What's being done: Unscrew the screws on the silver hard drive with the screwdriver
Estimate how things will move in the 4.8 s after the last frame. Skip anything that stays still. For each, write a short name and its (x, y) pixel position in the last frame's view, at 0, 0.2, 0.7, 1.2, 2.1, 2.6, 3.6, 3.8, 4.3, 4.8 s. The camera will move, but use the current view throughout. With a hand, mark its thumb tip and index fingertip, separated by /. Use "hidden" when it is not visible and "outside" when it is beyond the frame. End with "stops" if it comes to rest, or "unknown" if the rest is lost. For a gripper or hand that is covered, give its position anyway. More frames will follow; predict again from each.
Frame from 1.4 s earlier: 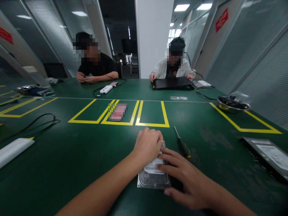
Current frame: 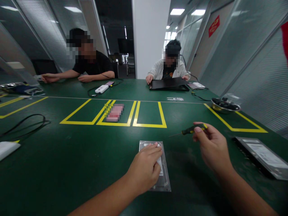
black and yellow screwdriver: (190, 130) (188, 126) (175, 126) (174, 127) (174, 126) (172, 126) (171, 128) stops
right hand: (194, 127)/(193, 123) (196, 119)/(193, 116) (176, 121)/(179, 112) (175, 121)/(179, 113) (174, 120)/(180, 114) (175, 120)/(175, 112) (173, 120)/(175, 115) (173, 122)/(173, 115) (171, 124)/(170, 116) (173, 122)/(172, 116)

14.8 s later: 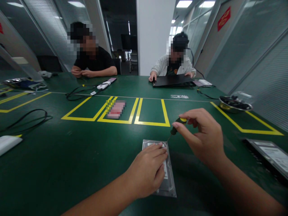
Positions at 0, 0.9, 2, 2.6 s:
black and yellow screwdriver: (175, 130) (174, 129) (172, 127) (188, 138)
left hand: (164, 166)/(172, 155) (164, 167)/(172, 155) (176, 209)/(174, 159) (177, 204)/(175, 155)
right hand: (176, 122)/(178, 118) (178, 122)/(178, 115) (174, 123)/(175, 115) (196, 144)/(187, 137)

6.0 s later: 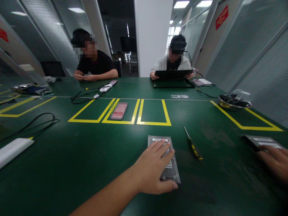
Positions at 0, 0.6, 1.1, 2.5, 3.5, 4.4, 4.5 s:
left hand: (180, 191)/(176, 151) (179, 190)/(176, 152) (177, 190)/(177, 152) (172, 163)/(176, 164) (159, 143)/(159, 147) (156, 137)/(157, 139) (154, 133)/(155, 136)

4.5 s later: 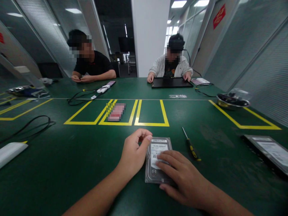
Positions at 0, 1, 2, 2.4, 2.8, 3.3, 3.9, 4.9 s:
black and yellow screwdriver: (190, 146) (190, 146) (190, 146) (190, 146) (190, 146) (191, 143) (193, 135) (168, 142)
left hand: (151, 135)/(152, 138) (147, 150)/(150, 154) (149, 153)/(149, 152) (148, 152)/(149, 153) (148, 153)/(149, 153) stops
right hand: (164, 187)/(155, 166) (164, 183)/(156, 162) (164, 182)/(156, 162) (171, 160)/(168, 152) (189, 149)/(185, 141) (192, 150)/(190, 144) (195, 132)/(195, 131) (173, 129)/(170, 121)

